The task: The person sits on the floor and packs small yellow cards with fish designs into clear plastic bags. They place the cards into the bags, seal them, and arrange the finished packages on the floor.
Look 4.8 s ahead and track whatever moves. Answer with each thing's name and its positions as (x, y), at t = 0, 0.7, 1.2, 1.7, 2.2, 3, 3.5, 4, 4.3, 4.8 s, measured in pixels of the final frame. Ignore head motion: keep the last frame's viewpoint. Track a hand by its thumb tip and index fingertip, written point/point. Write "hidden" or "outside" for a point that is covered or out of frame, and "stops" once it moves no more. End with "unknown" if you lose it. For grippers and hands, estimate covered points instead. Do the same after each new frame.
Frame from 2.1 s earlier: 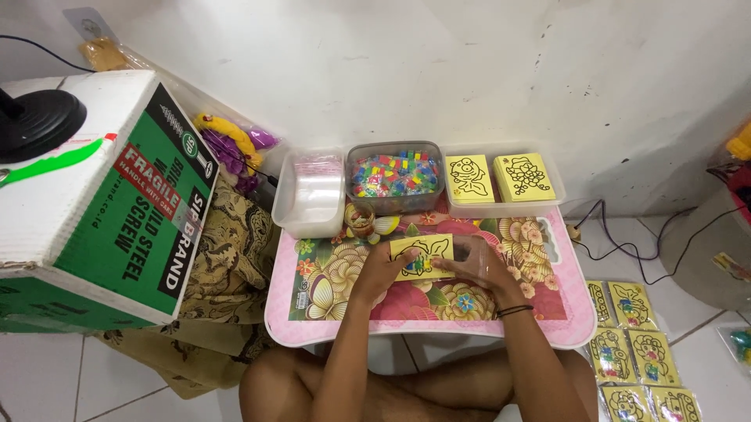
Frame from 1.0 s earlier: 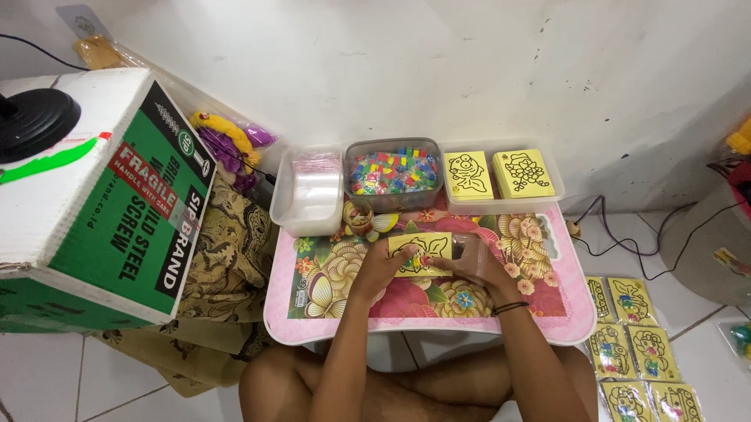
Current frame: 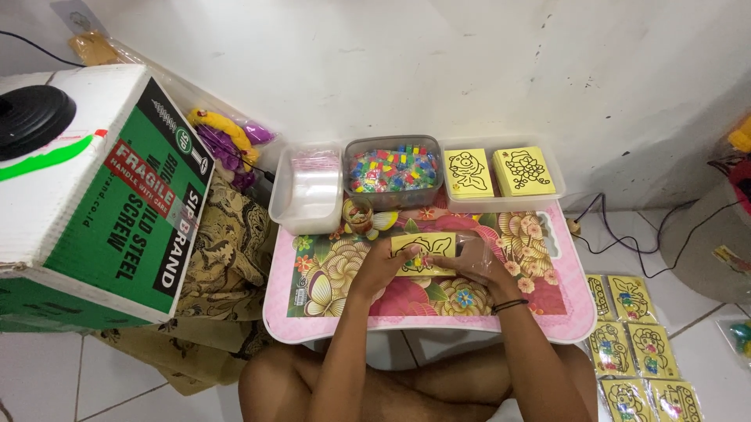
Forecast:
left hand: (412, 248)/(416, 241) (416, 254)/(418, 240) (416, 254)/(417, 239) (417, 258)/(419, 242) (418, 256)/(420, 242) (417, 257)/(418, 241) (419, 256)/(418, 234) (423, 252)/(422, 226) (420, 251)/(421, 239) (419, 255)/(419, 247)
right hand: (428, 263)/(436, 250) (434, 263)/(438, 245) (436, 260)/(439, 242) (437, 241)/(438, 244) (434, 243)/(437, 245) (439, 241)/(441, 244) (433, 246)/(438, 242) stops

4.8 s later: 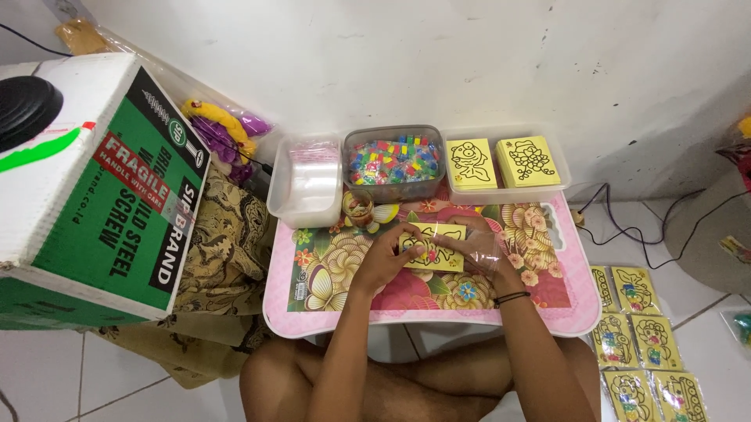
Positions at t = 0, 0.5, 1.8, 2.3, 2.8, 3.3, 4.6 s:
yellow fish card in clear plastic bag: (433, 246) (429, 245) (426, 231) (428, 221) (453, 233) (440, 233) (439, 247)
left hand: (420, 249)/(419, 241) (419, 247)/(419, 240) (411, 235)/(408, 225) (416, 229)/(408, 221) (419, 234)/(404, 210) (421, 231)/(414, 204) (414, 227)/(403, 204)
right hand: (431, 237)/(441, 238) (433, 236)/(441, 236) (489, 206)/(488, 219) (456, 233)/(458, 237) (464, 221)/(472, 231) (460, 229)/(459, 229) (458, 224)/(460, 223)

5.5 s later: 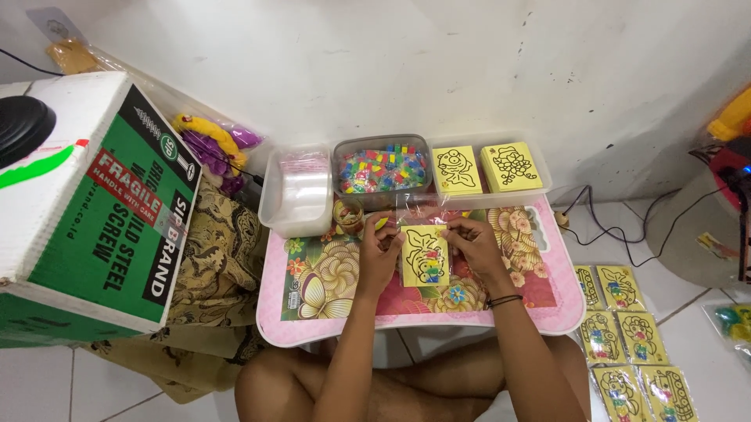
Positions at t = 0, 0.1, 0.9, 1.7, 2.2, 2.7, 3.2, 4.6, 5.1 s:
left hand: (401, 233)/(391, 214) (400, 234)/(394, 218) (400, 232)/(402, 219) (401, 229)/(403, 233) (402, 230)/(406, 235) (399, 229)/(402, 233) (396, 230)/(400, 236) (410, 237)/(413, 252) (401, 229)/(412, 242)
right hand: (443, 233)/(443, 231) (443, 231)/(443, 230) (441, 234)/(445, 214) (438, 234)/(442, 224) (444, 228)/(442, 225) (444, 227)/(444, 226) (443, 225)/(445, 228) (440, 227)/(439, 229) (448, 218)/(446, 219)

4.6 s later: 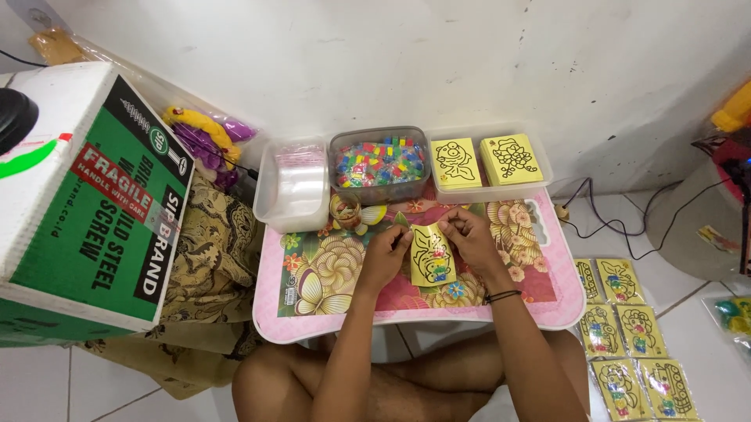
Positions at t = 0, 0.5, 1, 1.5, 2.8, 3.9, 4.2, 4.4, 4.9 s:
yellow fish card in clear plastic bag: (432, 254) (429, 244) (428, 235) (426, 239) (423, 220) (428, 253) (421, 243) stops
left hand: (409, 232)/(413, 247) (400, 223)/(411, 236) (408, 228)/(408, 232) (405, 227)/(406, 235) (399, 226)/(403, 225) (411, 233)/(403, 211) (399, 231)/(389, 208) (396, 227)/(386, 208) (399, 226)/(401, 225)
right hand: (440, 221)/(439, 223) (448, 212)/(446, 213) (454, 208)/(454, 211) (440, 223)/(442, 216) (449, 221)/(450, 207) (445, 232)/(437, 221) (444, 228)/(437, 218) (437, 225)/(440, 229) (446, 218)/(445, 221)

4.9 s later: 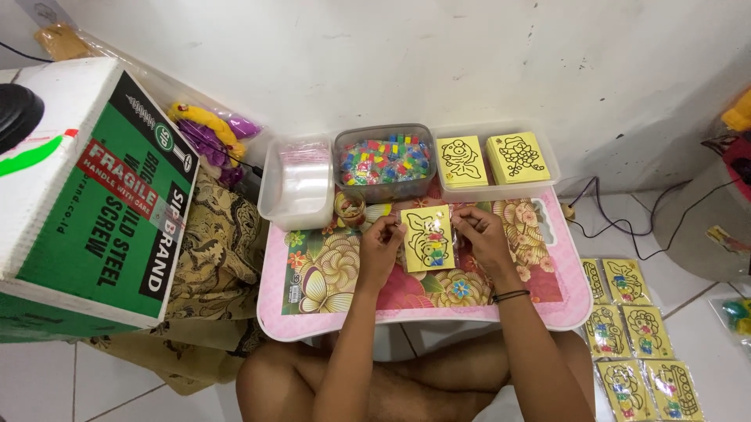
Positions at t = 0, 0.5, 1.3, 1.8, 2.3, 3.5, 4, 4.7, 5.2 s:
yellow fish card in clear plastic bag: (428, 238) (427, 240) (428, 241) (431, 236) (433, 231) (434, 239) (434, 235) (440, 228) (650, 248)
right hand: (452, 217)/(451, 220) (450, 222)/(450, 222) (448, 224)/(449, 223) (453, 216)/(452, 219) (456, 212)/(455, 215) (454, 219)/(455, 221) (457, 215)/(456, 219) (460, 213)/(466, 215) (684, 245)/(684, 246)

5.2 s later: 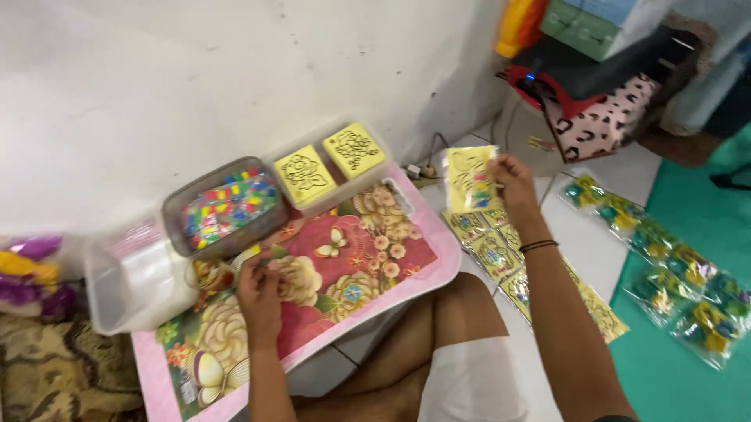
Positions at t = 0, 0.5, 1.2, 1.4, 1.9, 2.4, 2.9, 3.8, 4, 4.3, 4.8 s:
yellow fish card in clear plastic bag: (472, 178) (535, 190) (532, 212) (534, 216) (525, 221) (519, 233) (525, 282) (512, 287) stops
left hand: (274, 268)/(270, 255) (268, 264)/(267, 257) (255, 272)/(255, 266) (255, 275)/(255, 266) (252, 273)/(253, 266) (251, 272)/(250, 266) (249, 272)/(248, 267) (253, 271)/(252, 266) stops
right hand: (491, 165)/(492, 165) (558, 178)/(554, 182) (545, 197)/(544, 200) (542, 202)/(543, 202) (538, 207)/(539, 207) (539, 227)/(534, 222) (537, 274)/(535, 276) (499, 298)/(501, 284) (502, 294)/(502, 289) (496, 297)/(500, 286) (499, 297)/(495, 283)

